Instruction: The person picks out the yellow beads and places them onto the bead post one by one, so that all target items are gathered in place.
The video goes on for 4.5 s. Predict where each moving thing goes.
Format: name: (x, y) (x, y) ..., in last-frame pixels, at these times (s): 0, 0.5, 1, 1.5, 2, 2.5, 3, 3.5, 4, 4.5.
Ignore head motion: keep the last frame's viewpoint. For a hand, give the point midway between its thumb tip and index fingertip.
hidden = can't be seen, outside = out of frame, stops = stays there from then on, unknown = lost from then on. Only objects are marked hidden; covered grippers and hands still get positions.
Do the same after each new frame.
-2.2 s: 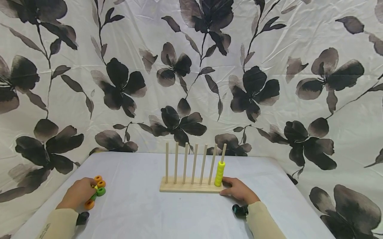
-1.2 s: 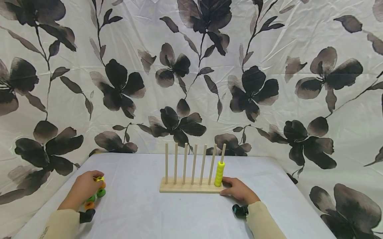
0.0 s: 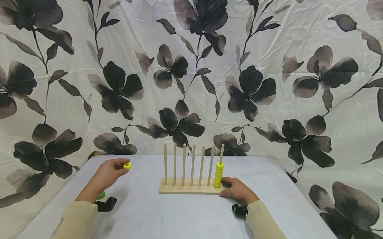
yellow bead: (127, 166) (139, 162) (150, 159) (160, 156) (171, 152) (184, 149) (191, 148) (201, 146) (211, 144) (218, 143)
left hand: (125, 165) (136, 161) (146, 158) (155, 154) (166, 151) (179, 149) (186, 147) (196, 146) (205, 144) (212, 142)

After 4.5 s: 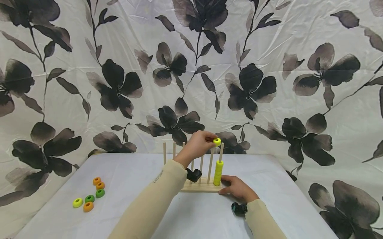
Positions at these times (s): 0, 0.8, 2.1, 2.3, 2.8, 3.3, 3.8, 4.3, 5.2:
yellow bead: (217, 141) (223, 140) (220, 159) stops
left hand: (211, 141) (217, 140) (215, 140) (213, 139) (199, 139) (177, 140) (155, 143) (140, 151) (118, 167)

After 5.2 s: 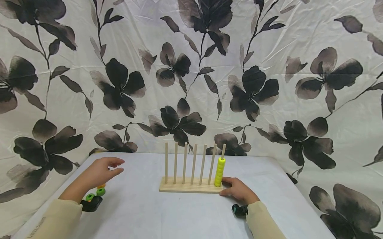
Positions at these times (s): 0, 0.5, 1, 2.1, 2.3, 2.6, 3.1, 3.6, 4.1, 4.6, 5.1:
yellow bead: (80, 201) (80, 201) (80, 201) (81, 200) (81, 200) (81, 199) (85, 193) (97, 185) (112, 179) (124, 175) (134, 173)
left hand: (120, 166) (109, 176) (96, 186) (79, 201) (79, 201) (79, 201) (85, 195) (97, 186) (112, 178) (122, 174) (131, 172)

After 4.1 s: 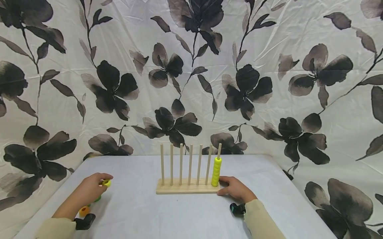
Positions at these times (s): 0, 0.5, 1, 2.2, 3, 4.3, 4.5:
yellow bead: (107, 183) (119, 179) (128, 176) (162, 170) (178, 164) (205, 150) (207, 148)
left hand: (107, 182) (117, 178) (126, 176) (159, 169) (175, 163) (199, 149) (202, 146)

